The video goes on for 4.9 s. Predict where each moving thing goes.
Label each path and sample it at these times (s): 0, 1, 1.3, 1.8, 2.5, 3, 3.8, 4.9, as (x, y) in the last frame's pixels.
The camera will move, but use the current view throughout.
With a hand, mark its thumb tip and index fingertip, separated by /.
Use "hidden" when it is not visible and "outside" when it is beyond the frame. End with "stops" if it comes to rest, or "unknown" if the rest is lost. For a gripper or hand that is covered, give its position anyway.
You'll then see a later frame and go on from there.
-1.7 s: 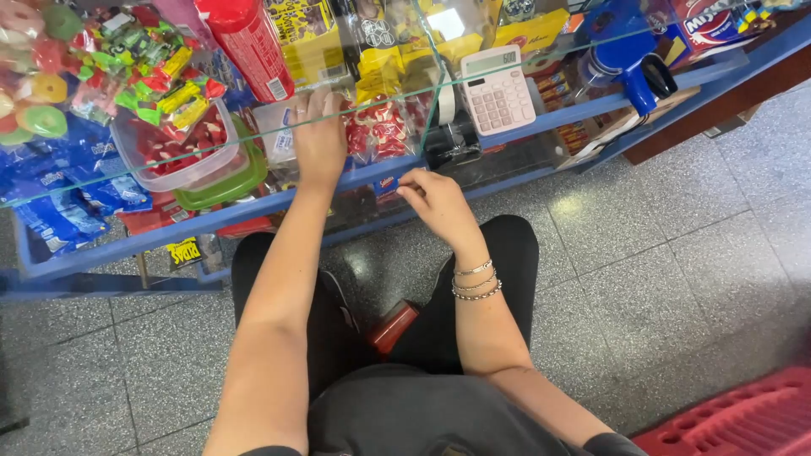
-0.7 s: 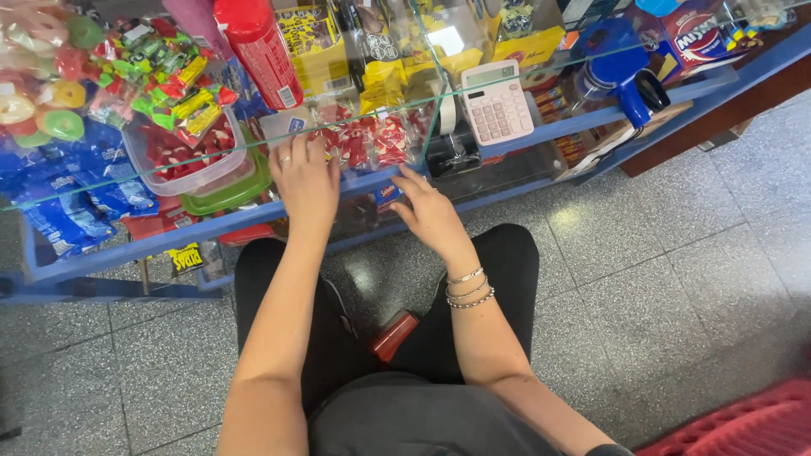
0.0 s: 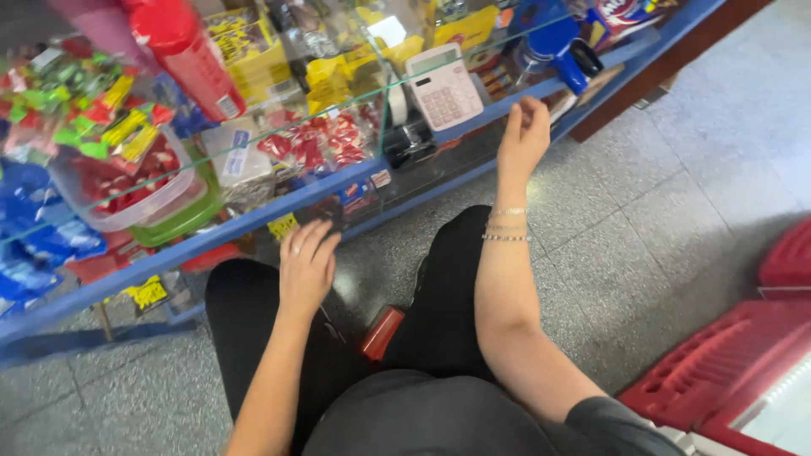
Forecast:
blue price label gun: (553, 32) (534, 138) (399, 242) (297, 305) (327, 292) (336, 291) (331, 282) (334, 285)
left hand: (330, 251)/(338, 236) (378, 271)/(386, 259) (402, 335)/(342, 207) (355, 346)/(260, 240) (385, 343)/(303, 232) (391, 345)/(313, 228) (386, 330)/(314, 228) (387, 335)/(316, 232)
right hand: (517, 105)/(525, 99) (527, 188)/(546, 172) (417, 297)/(421, 275) (390, 261)/(368, 264) (373, 228)/(377, 261) (380, 229)/(383, 262) (374, 230)/(370, 243) (373, 222)/(386, 262)

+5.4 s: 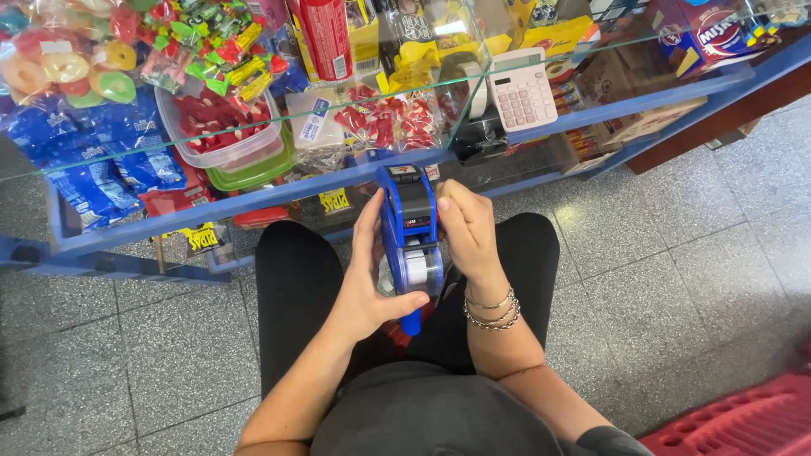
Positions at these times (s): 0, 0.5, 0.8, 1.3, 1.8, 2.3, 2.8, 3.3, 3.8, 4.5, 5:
blue price label gun: (412, 229) (368, 212) (327, 198) (497, 181) (491, 157) (494, 142) (512, 164) (375, 250) (474, 200) (411, 230) (407, 234)
small bag of red candies: hidden hidden hidden hidden (371, 79) (415, 171) (414, 189) (370, 173) (335, 160) (333, 161) (274, 185)
left hand: (437, 302)/(381, 191) (402, 262)/(319, 189) (379, 228)/(271, 190) (392, 128)/(393, 110) (357, 77)/(362, 78) (412, 179)/(411, 159) (381, 177)/(391, 164) (372, 201)/(395, 192) (326, 167)/(328, 146) (307, 161)/(321, 146) (283, 181)/(278, 160)
right hand: (444, 193)/(442, 229) (409, 203)/(398, 200) (354, 267)/(348, 223) (446, 187)/(446, 174) (457, 166)/(458, 154) (415, 170)/(446, 149) (414, 177)/(449, 156) (407, 209)/(393, 188) (440, 208)/(432, 189) (411, 276)/(426, 267) (406, 274)/(413, 275)

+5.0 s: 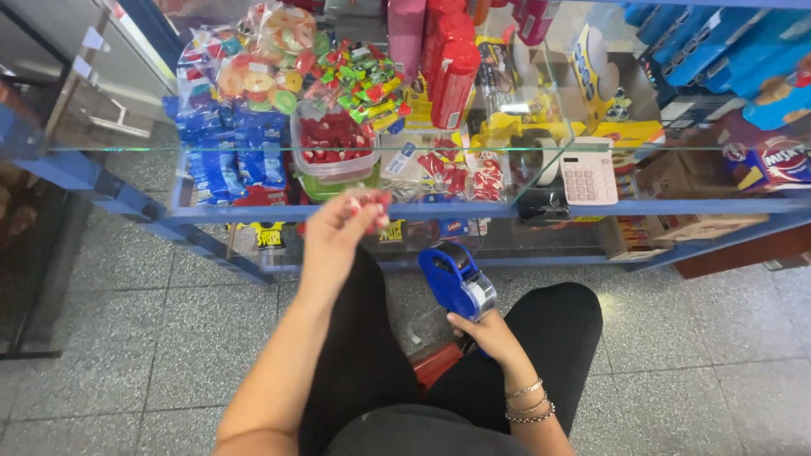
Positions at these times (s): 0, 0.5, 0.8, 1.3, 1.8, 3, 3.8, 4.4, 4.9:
blue price label gun: (456, 281) (468, 276) (473, 272) (493, 266) (523, 265) (509, 269) (460, 290) stops
small bag of red candies: (370, 209) (292, 64) (278, 99) (280, 83) stops
small bag of red candies: hidden hidden hidden hidden hidden (476, 206) (319, 96) (302, 93) (307, 92)
left hand: (381, 207)/(381, 190) (300, 81)/(281, 49) (286, 112)/(294, 104) (412, 204)/(419, 195) (465, 128)/(464, 124) (469, 207)/(478, 188) (333, 105)/(326, 78) (307, 122)/(308, 91) (328, 112)/(319, 93)
right hand: (447, 318)/(452, 321) (457, 311)/(460, 314) (460, 307)/(465, 312) (472, 295)/(473, 308) (493, 287)/(491, 291) (476, 303)/(489, 288) (456, 323)/(461, 323) (450, 322)/(450, 311) (452, 322)/(454, 316)

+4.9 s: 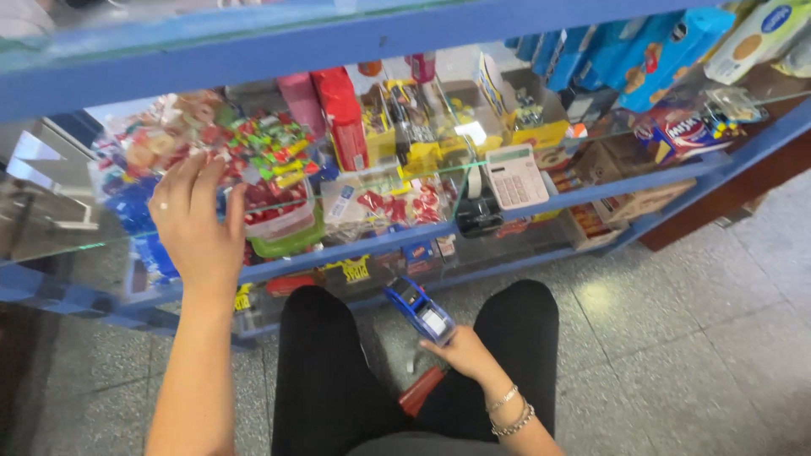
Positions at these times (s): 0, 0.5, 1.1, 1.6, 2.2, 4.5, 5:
blue price label gun: (421, 312) (422, 315) (434, 304) (450, 298) (436, 314) (447, 309) (444, 309)
small bag of red candies: hidden hidden (367, 192) (383, 247) (373, 246) hidden hidden
left hand: (238, 179)/(224, 165) (369, 194)/(379, 190) (373, 193)/(367, 183) (375, 244)/(388, 231) (357, 240)/(376, 226) (301, 154)/(315, 139) (408, 203)/(405, 204)
right hand: (420, 344)/(423, 338) (423, 346)/(430, 337) (428, 335)/(442, 335) (434, 338)/(436, 329) (433, 354)/(447, 362) (433, 339)/(437, 350) (426, 338)/(429, 356)

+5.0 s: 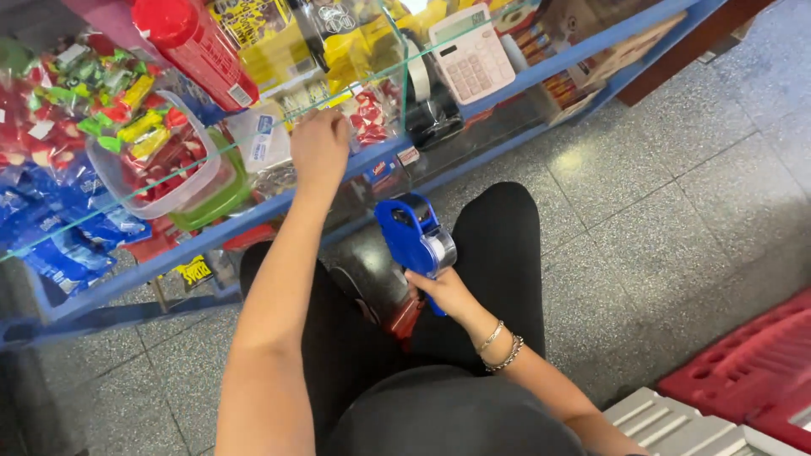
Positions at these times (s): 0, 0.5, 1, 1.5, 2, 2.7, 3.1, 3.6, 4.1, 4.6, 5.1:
blue price label gun: (414, 237) (420, 231) (430, 231) (430, 241) (427, 240) (439, 232) (453, 230) (415, 244) (410, 256) (387, 249) (405, 231)
small bag of red candies: hidden (362, 106) (349, 106) (341, 225) (384, 300) (392, 328) (333, 191) (341, 183) (317, 198) (5, 131) (42, 96)
left hand: (345, 121)/(342, 122) (369, 120)/(348, 106) (338, 116)/(323, 99) (310, 202)/(322, 187) (375, 299)/(381, 278) (401, 322)/(404, 325) (306, 189)/(314, 177) (297, 197)/(322, 170) (272, 200)/(293, 178) outside (57, 113)/(88, 102)
right hand: (401, 271)/(409, 288) (407, 266)/(411, 284) (411, 268)/(410, 271) (405, 280)/(407, 265) (407, 278)/(408, 273) (420, 269)/(417, 265) (408, 272)/(424, 248) (394, 293)/(408, 299) (415, 299)/(428, 302) (393, 285)/(404, 295) (402, 268)/(414, 284)

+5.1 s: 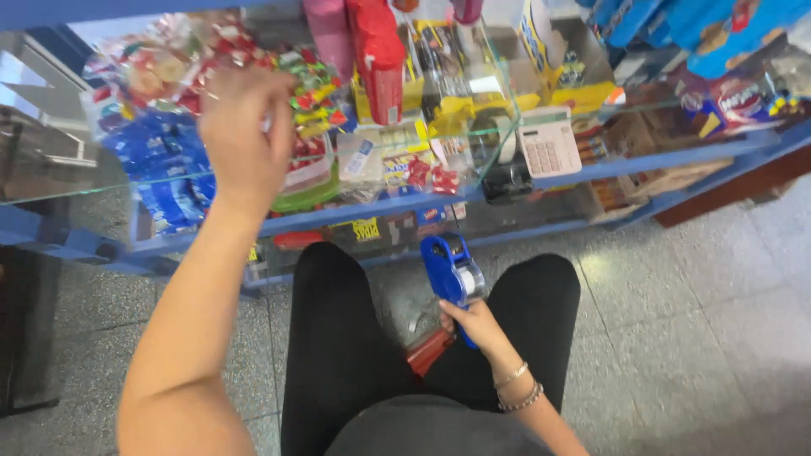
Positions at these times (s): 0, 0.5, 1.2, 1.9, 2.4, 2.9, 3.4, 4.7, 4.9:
blue price label gun: (451, 270) (477, 260) (497, 288) (476, 303) (445, 303) (477, 299) (509, 296) (456, 328) (474, 334)
small bag of red candies: (246, 76) (275, 62) (275, 62) (275, 62) hidden hidden hidden hidden hidden
small bag of red candies: (444, 181) (444, 187) (416, 213) (400, 248) (397, 252) (387, 261) (401, 277) (401, 269) (403, 267)
left hand: (271, 89)/(293, 88) (436, 207)/(450, 179) (410, 213)/(414, 198) (369, 215)/(437, 210) (376, 220)/(433, 216) (386, 240)/(391, 219) (398, 261)/(413, 247) (395, 258)/(417, 222) (395, 251)/(424, 225)
right hand: (439, 303)/(446, 320) (453, 289)/(448, 294) (460, 309)/(458, 292) (430, 333)/(436, 325) (438, 345)/(447, 356) (447, 339)/(448, 345) (497, 343)/(457, 345) (456, 372)/(459, 377) (465, 379)/(460, 382)

